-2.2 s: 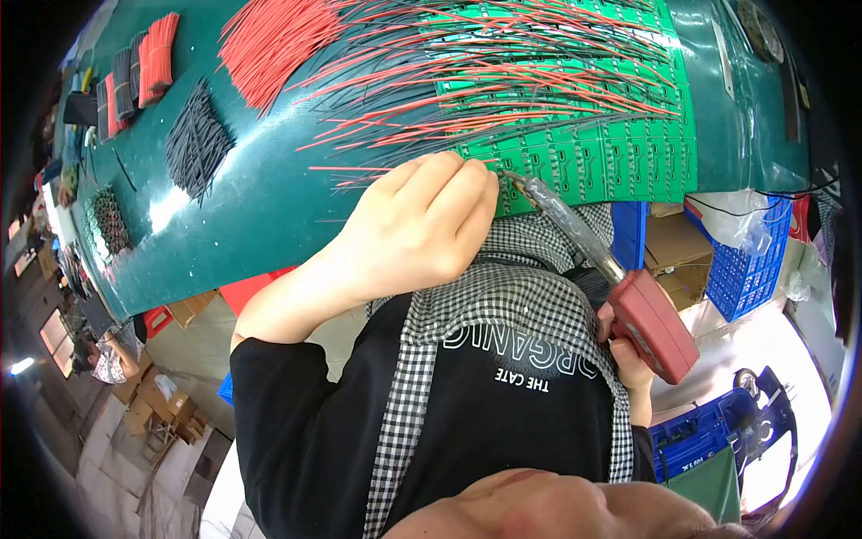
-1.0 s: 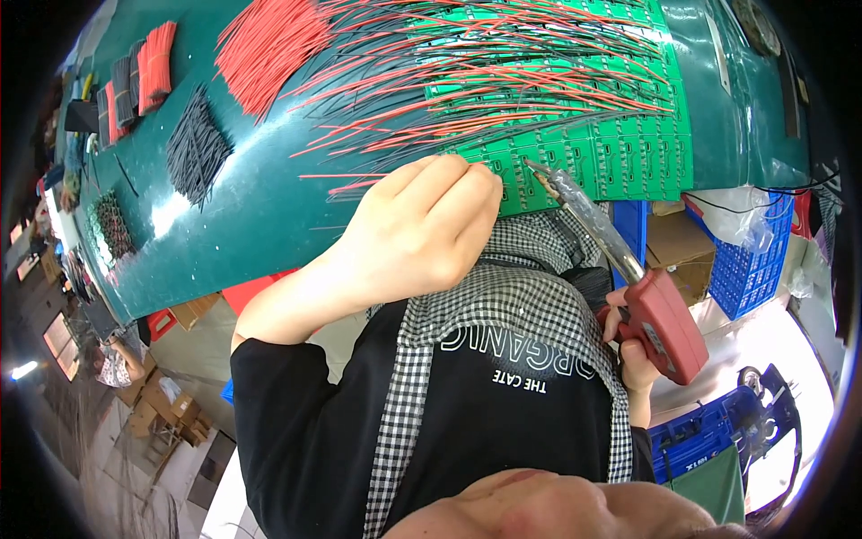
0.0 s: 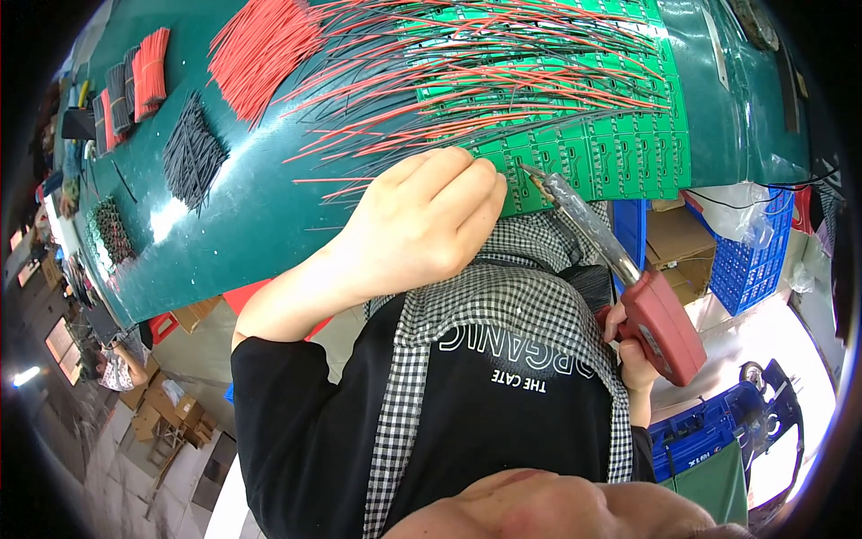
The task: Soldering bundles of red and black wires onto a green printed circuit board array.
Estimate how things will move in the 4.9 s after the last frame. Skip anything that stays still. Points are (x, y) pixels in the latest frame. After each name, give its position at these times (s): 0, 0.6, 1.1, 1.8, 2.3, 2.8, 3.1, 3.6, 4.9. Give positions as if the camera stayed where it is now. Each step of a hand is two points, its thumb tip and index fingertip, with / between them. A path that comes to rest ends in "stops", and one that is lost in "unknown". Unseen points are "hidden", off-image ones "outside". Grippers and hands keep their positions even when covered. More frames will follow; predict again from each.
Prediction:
red soldering gun: (649, 299) (631, 296) (644, 297) (627, 299) (642, 299) (646, 299) (644, 301) (630, 306) (648, 307)

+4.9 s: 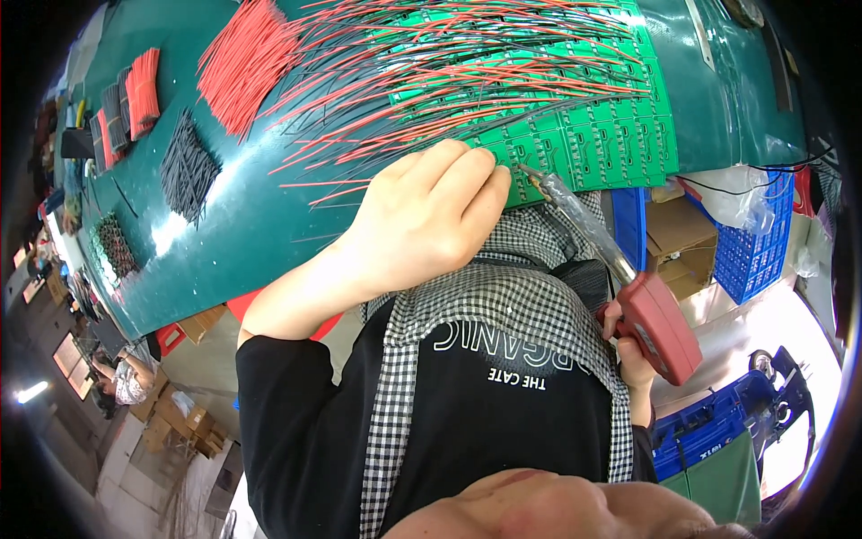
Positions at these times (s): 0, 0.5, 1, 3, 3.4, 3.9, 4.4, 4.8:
red soldering gun: (645, 299) (639, 303) (669, 302) (670, 298) (671, 294) (687, 247) (590, 247) (619, 221)
small bunch of red wires: hidden hidden hidden (199, 58) (215, 148) (483, 273) (499, 289) (507, 292)
left hand: (470, 196)/(499, 171) (469, 201)/(498, 170) (481, 210)/(502, 178) (199, 42)/(205, 29) (201, 145)/(196, 124) (500, 271)/(515, 259) (540, 284)/(549, 283) (564, 295)/(567, 295)
right hand: (598, 341)/(623, 289) (594, 343)/(630, 281) (631, 352)/(644, 284) (634, 342)/(646, 278) (635, 341)/(650, 269) (627, 267)/(665, 221) (579, 274)/(615, 228) (560, 270)/(593, 206)

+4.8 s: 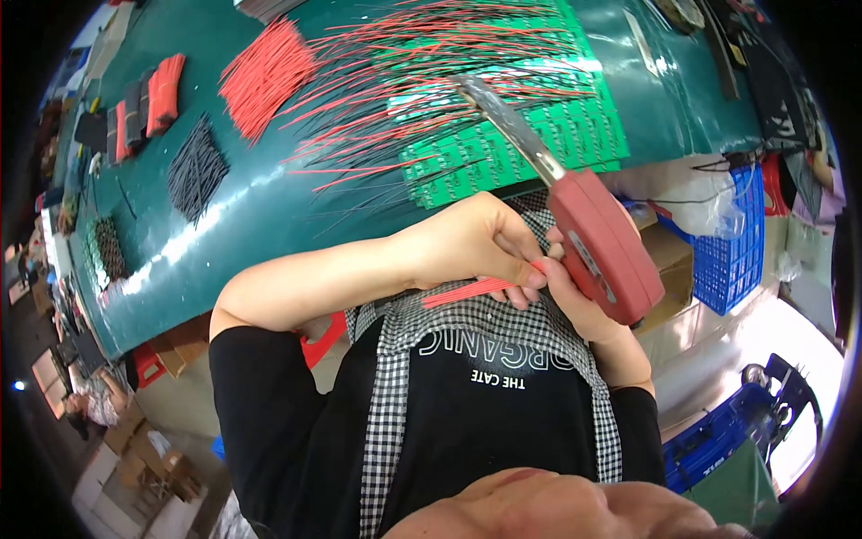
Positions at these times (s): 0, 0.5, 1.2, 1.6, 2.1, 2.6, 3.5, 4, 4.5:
red soldering gun: (585, 213) (597, 219) (599, 236) (652, 259) (631, 290) (611, 295) (595, 296) (621, 296) (611, 292)
small bunch of red wires: (488, 286) (491, 283) (491, 283) (355, 102) (360, 184) (381, 194) (382, 204) (381, 201) (399, 192)
left hand: (540, 276)/(544, 279) (541, 273)/(544, 280) (538, 277)/(544, 282) (376, 127)/(385, 106) (396, 193)/(406, 163) (421, 204)/(442, 174) (422, 205)/(442, 178) (422, 208)/(442, 177) (437, 205)/(458, 171)
right hand: (536, 267)/(559, 203) (543, 266)/(561, 220) (583, 254)/(608, 223) (603, 279)/(636, 242) (578, 318)/(589, 284) (571, 335)/(588, 288) (564, 343)/(588, 284) (575, 328)/(606, 280) (574, 333)/(599, 274)

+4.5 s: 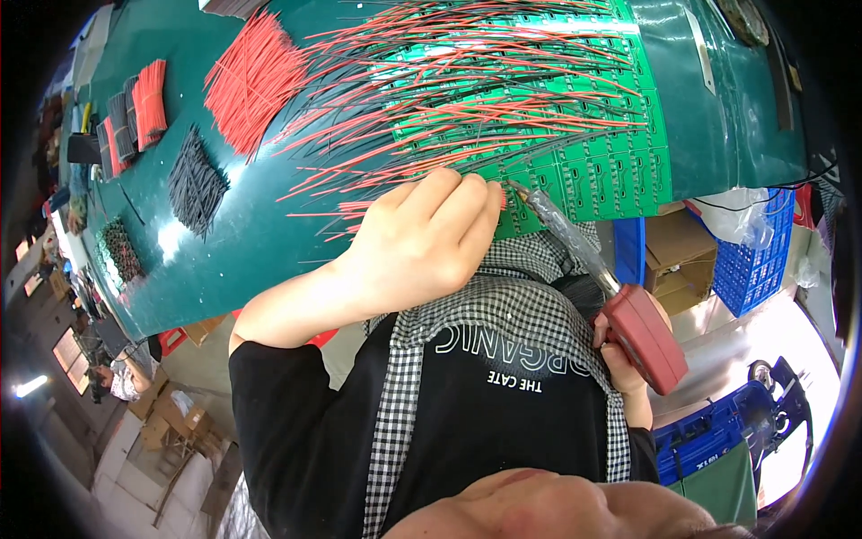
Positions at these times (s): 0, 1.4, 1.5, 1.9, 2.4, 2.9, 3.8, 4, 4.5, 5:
small bunch of red wires: (420, 208) (383, 226) (425, 245) (426, 218) (423, 218) (431, 214) (436, 218) (435, 220) (453, 206) (453, 206)
left hand: (462, 221)/(486, 189) (447, 226)/(462, 191) (467, 244)/(499, 210) (471, 211)/(489, 187) (464, 218)/(491, 186) (467, 219)/(501, 185) (486, 217)/(514, 180) (483, 217)/(512, 180) (510, 204)/(524, 179) (509, 206)/(522, 183)
right hand: (589, 346)/(622, 290) (590, 334)/(620, 293) (587, 335)/(619, 292) (583, 350)/(616, 292) (581, 348)/(613, 297) (589, 339)/(611, 307) (591, 350)/(621, 300) (592, 343)/(617, 301) (591, 341)/(621, 300) (590, 347)/(625, 297)

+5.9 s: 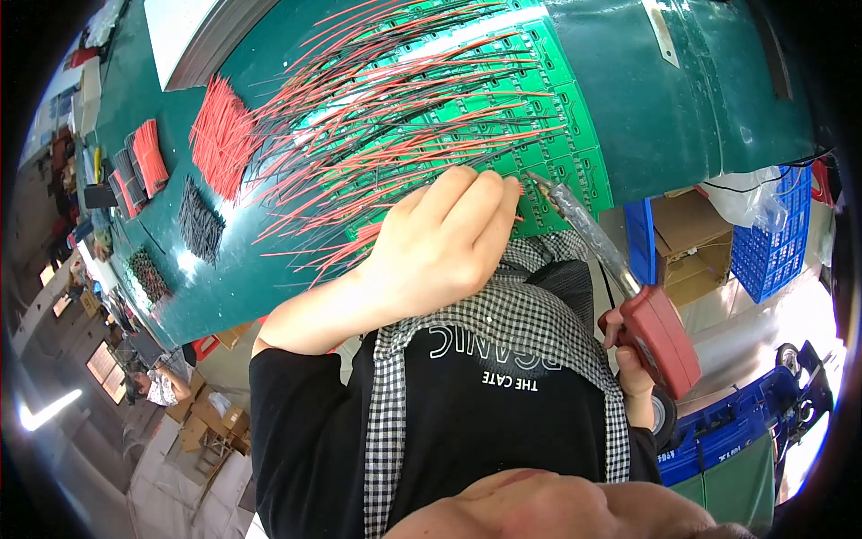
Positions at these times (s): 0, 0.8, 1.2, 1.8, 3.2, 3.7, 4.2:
left hand: (492, 213)/(504, 182) (490, 205)/(499, 178) (493, 214)/(520, 177) (489, 213)/(521, 176) (502, 210)/(528, 177) (503, 206)/(533, 166) (503, 204)/(533, 165)
right hand: (599, 346)/(628, 295) (608, 351)/(622, 301) (614, 349)/(628, 296) (599, 349)/(632, 295) (621, 353)/(635, 284) (603, 348)/(640, 286) (613, 351)/(635, 289)

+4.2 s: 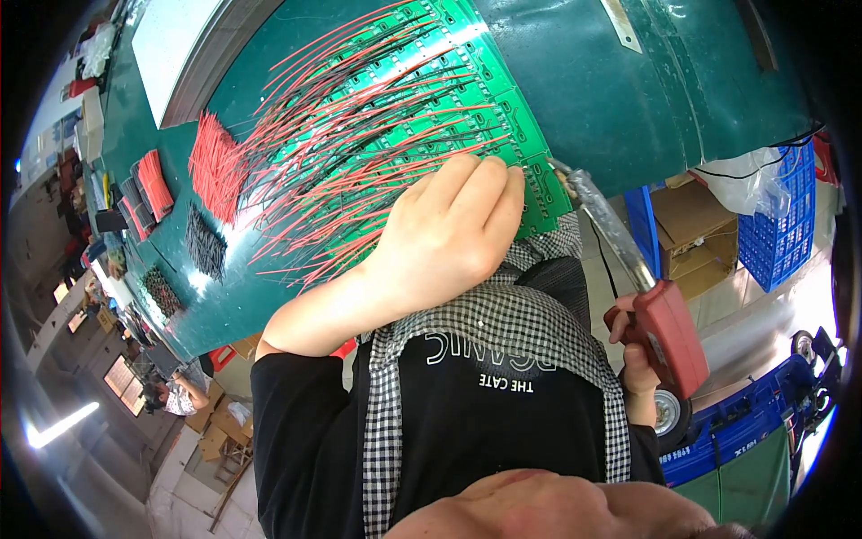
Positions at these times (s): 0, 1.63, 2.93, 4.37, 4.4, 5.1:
red soldering gun: (660, 310) (635, 336) (619, 317) (629, 307) (630, 307) (614, 313)
small bunch of red wires: (431, 220) (360, 265) (360, 265) (366, 268) stops
left hand: (489, 209)/(515, 168) (398, 264)/(394, 245) (398, 260)/(401, 240) (408, 263)/(411, 238) (409, 263)/(412, 237) (410, 260)/(415, 231)
right hand: (613, 351)/(637, 286) (583, 365)/(609, 331) (576, 367)/(606, 299) (585, 355)/(602, 303) (585, 355)/(603, 303) (571, 359)/(602, 299)

